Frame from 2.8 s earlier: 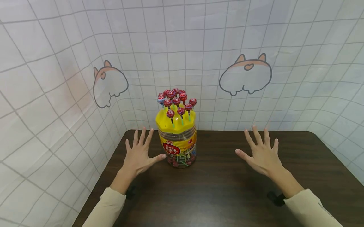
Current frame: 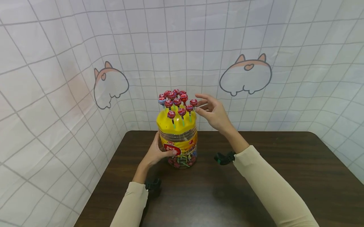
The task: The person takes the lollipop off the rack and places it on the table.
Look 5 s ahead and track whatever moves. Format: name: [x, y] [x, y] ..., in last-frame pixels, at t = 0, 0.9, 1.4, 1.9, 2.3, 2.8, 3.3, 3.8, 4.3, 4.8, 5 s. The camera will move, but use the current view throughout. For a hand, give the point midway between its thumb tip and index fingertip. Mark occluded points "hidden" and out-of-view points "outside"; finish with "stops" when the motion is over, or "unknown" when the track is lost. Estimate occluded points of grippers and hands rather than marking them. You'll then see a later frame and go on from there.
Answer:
red lollipop with yellow stick: [193, 104] [193, 103] [202, 101] [213, 119] [220, 129] [224, 133] [229, 139] [228, 146] [226, 146] [224, 145] [220, 144]
right hand: [194, 103] [192, 103] [200, 102] [210, 118] [216, 127] [222, 132] [226, 138] [225, 144] [223, 145] [222, 144] [218, 143]

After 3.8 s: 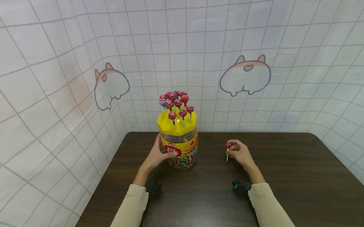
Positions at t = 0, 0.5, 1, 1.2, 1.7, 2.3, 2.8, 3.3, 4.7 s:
red lollipop with yellow stick: [228, 147] [226, 147] [224, 147] [221, 146] [217, 144] [214, 144] stops
red lollipop with green stick: [190, 111] [190, 111] [190, 111] [190, 111] [190, 111] [190, 111] [190, 111] [190, 111] [192, 103]
right hand: [225, 145] [224, 147] [222, 145] [219, 144] [214, 142] [212, 142] [212, 142] [211, 130] [191, 103]

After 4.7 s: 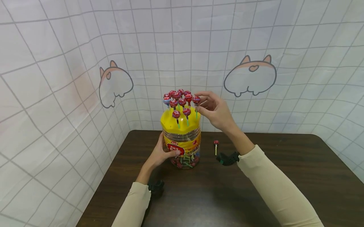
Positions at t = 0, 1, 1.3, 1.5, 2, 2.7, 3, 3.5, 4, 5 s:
red lollipop with green stick: [196, 102] [212, 112] [216, 121] [219, 127] [223, 137] [223, 144] stops
right hand: [195, 102] [209, 112] [213, 120] [216, 126] [220, 135] [220, 142] stops

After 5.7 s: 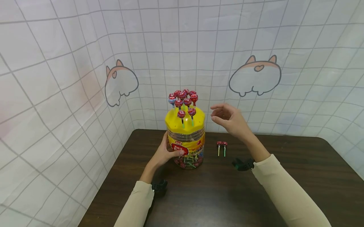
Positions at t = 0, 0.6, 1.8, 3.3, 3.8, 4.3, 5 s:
red lollipop with green stick: [192, 113] [192, 113] [205, 109] [234, 133] [234, 140] [232, 142] [232, 144]
right hand: [210, 114] [193, 114] [203, 109] [230, 132] [231, 139] [228, 141] [228, 143]

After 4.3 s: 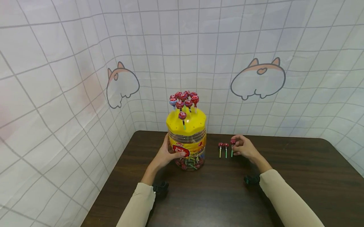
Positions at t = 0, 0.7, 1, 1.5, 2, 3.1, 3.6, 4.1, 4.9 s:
red lollipop with green stick: [183, 117] [183, 117] [183, 117] [183, 117] [183, 117] [183, 117] [183, 117] [183, 116] [209, 121]
right hand: [230, 143] [230, 144] [229, 145] [230, 146] [229, 146] [202, 118] [186, 118] [183, 116] [206, 121]

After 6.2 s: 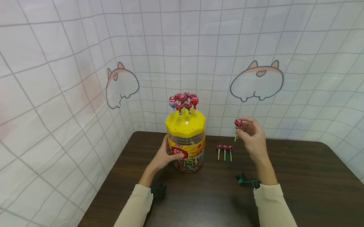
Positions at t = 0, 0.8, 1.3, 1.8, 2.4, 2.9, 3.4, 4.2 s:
red lollipop with green stick: [238, 125] [239, 132] [239, 139] [239, 148] [239, 150] stops
right hand: [235, 124] [235, 131] [236, 138] [236, 145] [235, 147] stops

